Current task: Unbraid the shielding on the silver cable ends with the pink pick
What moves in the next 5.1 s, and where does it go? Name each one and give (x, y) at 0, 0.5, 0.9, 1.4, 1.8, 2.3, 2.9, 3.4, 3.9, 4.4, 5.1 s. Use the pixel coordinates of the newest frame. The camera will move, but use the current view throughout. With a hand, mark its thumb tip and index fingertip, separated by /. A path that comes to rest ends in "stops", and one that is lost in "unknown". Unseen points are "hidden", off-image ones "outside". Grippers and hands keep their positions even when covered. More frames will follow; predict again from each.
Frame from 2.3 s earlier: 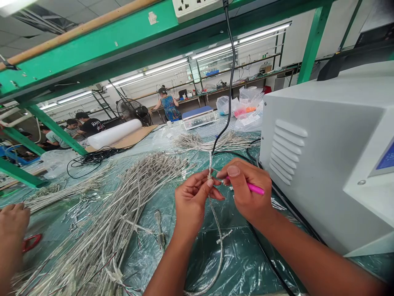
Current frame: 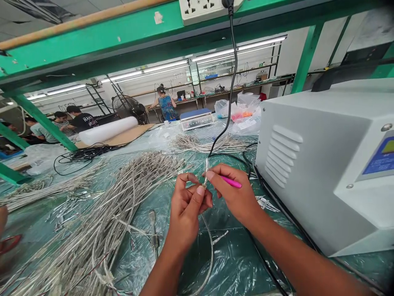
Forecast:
silver braided cable: (211, 240) (214, 240) (215, 241) (215, 241) (220, 241) (222, 240) (224, 239) (219, 239) (221, 240) (216, 239) (215, 239)
pink pick: (229, 181) (231, 183) (236, 182) (233, 182) (222, 172) (234, 181) (232, 180) (228, 187) (234, 175) (231, 176) (236, 180)
left hand: (204, 187)/(199, 185) (205, 189)/(197, 183) (203, 187)/(200, 179) (203, 188)/(205, 179) (199, 185)/(210, 191) (195, 182)/(206, 190) (200, 182)/(207, 188) (202, 182)/(205, 186) (206, 186)/(211, 191) (199, 182)/(204, 183) (202, 183)/(206, 182)
right hand: (207, 172)/(210, 184) (207, 173)/(207, 186) (214, 167)/(210, 185) (209, 171)/(206, 181) (224, 160)/(207, 165) (211, 171)/(201, 165) (205, 173)/(206, 180) (222, 160)/(210, 166) (209, 171)/(211, 180) (205, 172)/(206, 179) (211, 169)/(208, 164)

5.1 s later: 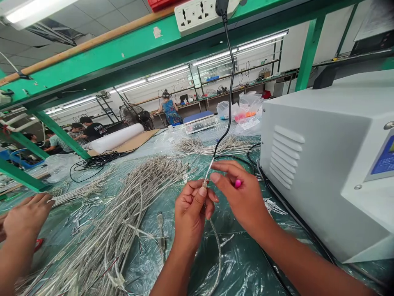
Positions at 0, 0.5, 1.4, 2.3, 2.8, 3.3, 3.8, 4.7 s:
silver braided cable: (219, 243) (220, 245) (215, 245) (212, 244) (210, 243) (210, 243) (210, 243) (216, 245)
pink pick: (238, 183) (232, 183) (225, 187) (223, 187) (221, 189) (223, 188) (227, 183) (224, 194)
left hand: (205, 187)/(209, 186) (203, 186)/(204, 183) (197, 184)/(196, 177) (189, 183)/(186, 176) (186, 182)/(184, 176) (183, 182)/(184, 174) (182, 182)/(183, 175) (196, 185)/(197, 177)
right hand: (212, 174)/(210, 168) (208, 180)/(209, 189) (207, 185)/(203, 189) (203, 192)/(203, 195) (203, 191)/(202, 200) (204, 188)/(205, 197) (210, 177)/(207, 190) (209, 184)/(202, 177)

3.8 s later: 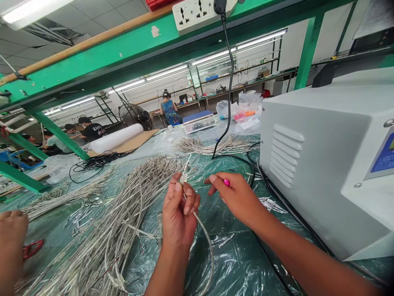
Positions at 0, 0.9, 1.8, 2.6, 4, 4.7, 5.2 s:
pink pick: (226, 183) (223, 194) (221, 190) (221, 190) (220, 189) (237, 178) (234, 181)
left hand: (181, 182)/(182, 175) (196, 184)/(197, 177) (201, 186)/(201, 179) (199, 186)/(200, 178) (187, 184)/(187, 179) (209, 189)/(209, 187) (216, 189)/(220, 194)
right hand: (210, 176)/(206, 190) (209, 183)/(201, 176) (207, 185)/(204, 189) (206, 186)/(204, 190) (205, 187)/(203, 193) (219, 166)/(217, 180) (215, 170)/(212, 165)

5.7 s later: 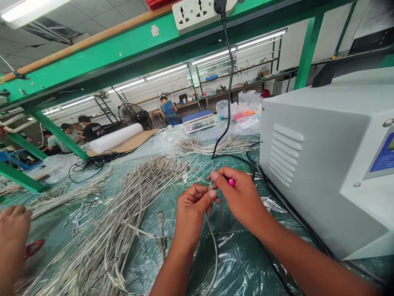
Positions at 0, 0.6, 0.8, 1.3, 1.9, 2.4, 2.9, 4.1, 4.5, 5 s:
pink pick: (231, 183) (228, 184) (228, 188) (227, 187) (229, 184) (230, 184) (239, 184) (230, 182) stops
left hand: (216, 190)/(213, 195) (207, 185)/(207, 179) (205, 187)/(205, 180) (205, 187)/(207, 185) (207, 186)/(207, 192) (207, 186)/(205, 193) (200, 181)/(209, 188) (196, 179)/(205, 193) (199, 182)/(205, 195) (202, 183)/(204, 198)
right hand: (212, 174)/(211, 186) (210, 176)/(212, 189) (207, 180)/(212, 195) (208, 181)/(210, 195) (208, 180)/(211, 188) (211, 177)/(208, 183) (262, 156)/(227, 171) (233, 166)/(215, 178) stops

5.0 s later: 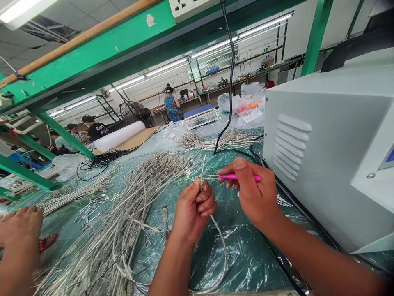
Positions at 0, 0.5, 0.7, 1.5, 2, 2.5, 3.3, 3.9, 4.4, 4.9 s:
silver braided cable: (223, 242) (223, 242) (223, 241) (216, 242) (216, 242) (217, 241) stops
pink pick: (231, 177) (239, 176) (256, 168) (240, 176) (236, 181) (236, 181) (235, 181) (234, 183) (258, 168) (255, 171)
left hand: (203, 178)/(206, 192) (199, 177)/(205, 194) (198, 177)/(207, 183) (197, 178)/(208, 185) (199, 178)/(207, 186) (199, 177)/(204, 189) (199, 178)/(203, 192) (203, 179)/(206, 192) (201, 179)/(211, 185) (204, 180)/(207, 178)
right hand: (234, 159)/(217, 175) (242, 157)/(224, 176) (235, 157)/(237, 163) (219, 173)/(220, 174) (215, 177)/(216, 180) (215, 177)/(217, 181) (215, 178)/(216, 182) (214, 180)/(213, 184) (237, 161)/(229, 158) (228, 163)/(229, 158)

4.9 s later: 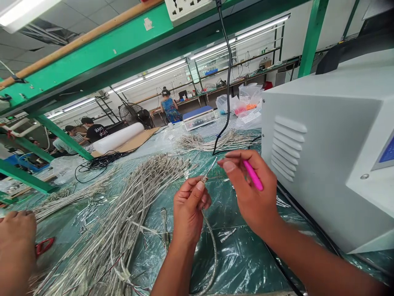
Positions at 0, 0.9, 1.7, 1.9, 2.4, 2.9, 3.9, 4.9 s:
silver braided cable: (214, 241) (215, 244) (210, 244) (210, 246) (210, 249) (209, 250) (205, 247) (207, 251)
pink pick: (251, 173) (223, 195) (241, 177) (225, 185) (225, 187) (231, 178) (232, 176) (230, 184)
left hand: (202, 181)/(205, 180) (202, 182)/(203, 181) (202, 179)/(203, 187) (208, 181)/(208, 193) (207, 182)/(207, 193) (212, 188)/(217, 191) (197, 178)/(202, 188) (208, 181)/(209, 192)
right hand: (225, 165)/(226, 159) (209, 183)/(208, 188) (222, 170)/(224, 172) (216, 183)/(215, 185) (220, 185)/(216, 187) (220, 187)/(223, 186) (209, 181)/(222, 178) (221, 183)/(221, 185)

